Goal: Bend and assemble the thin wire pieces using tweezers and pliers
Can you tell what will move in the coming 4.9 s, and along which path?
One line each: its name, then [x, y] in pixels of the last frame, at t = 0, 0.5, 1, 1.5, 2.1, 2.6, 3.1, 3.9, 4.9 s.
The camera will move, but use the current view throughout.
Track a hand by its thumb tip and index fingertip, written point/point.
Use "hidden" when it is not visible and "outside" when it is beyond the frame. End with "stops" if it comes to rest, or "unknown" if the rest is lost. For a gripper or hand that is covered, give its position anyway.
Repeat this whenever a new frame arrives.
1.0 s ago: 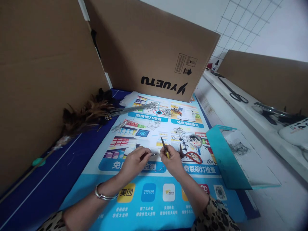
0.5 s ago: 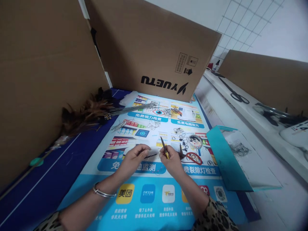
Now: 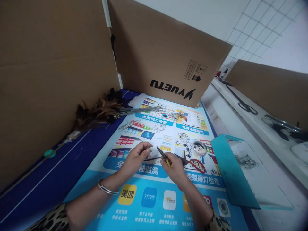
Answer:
yellow-handled pliers: [165, 157] [163, 161] [164, 161] [163, 163] [162, 163] [162, 163] [162, 164] [163, 164] [165, 160]
thin silver wire piece: [153, 148] [151, 152] [151, 152] [152, 155] [152, 155] [152, 155] [151, 156] [151, 154] [151, 148]
left hand: [150, 149]/[152, 147] [149, 150]/[152, 147] [150, 152]/[153, 149] [150, 154]/[154, 151] [151, 154]/[154, 152] [151, 155]/[154, 153] [151, 155]/[154, 153] [151, 153]/[153, 152] [148, 148]/[149, 146]
right hand: [163, 161]/[162, 159] [163, 165]/[161, 160] [164, 165]/[162, 161] [164, 166]/[162, 164] [164, 167]/[163, 167] [163, 167]/[161, 166] [163, 167]/[163, 168] [161, 167]/[165, 168] [162, 163]/[165, 163]

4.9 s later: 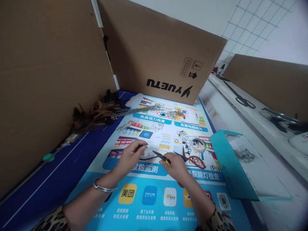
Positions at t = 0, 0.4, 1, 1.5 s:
yellow-handled pliers: [164, 158] [163, 157] [163, 155] [167, 152]
thin silver wire piece: [149, 147] [145, 146] [152, 151] [149, 154]
left hand: [146, 147]/[147, 145] [143, 143]/[143, 142] [150, 149]/[150, 149] [140, 154]/[138, 153]

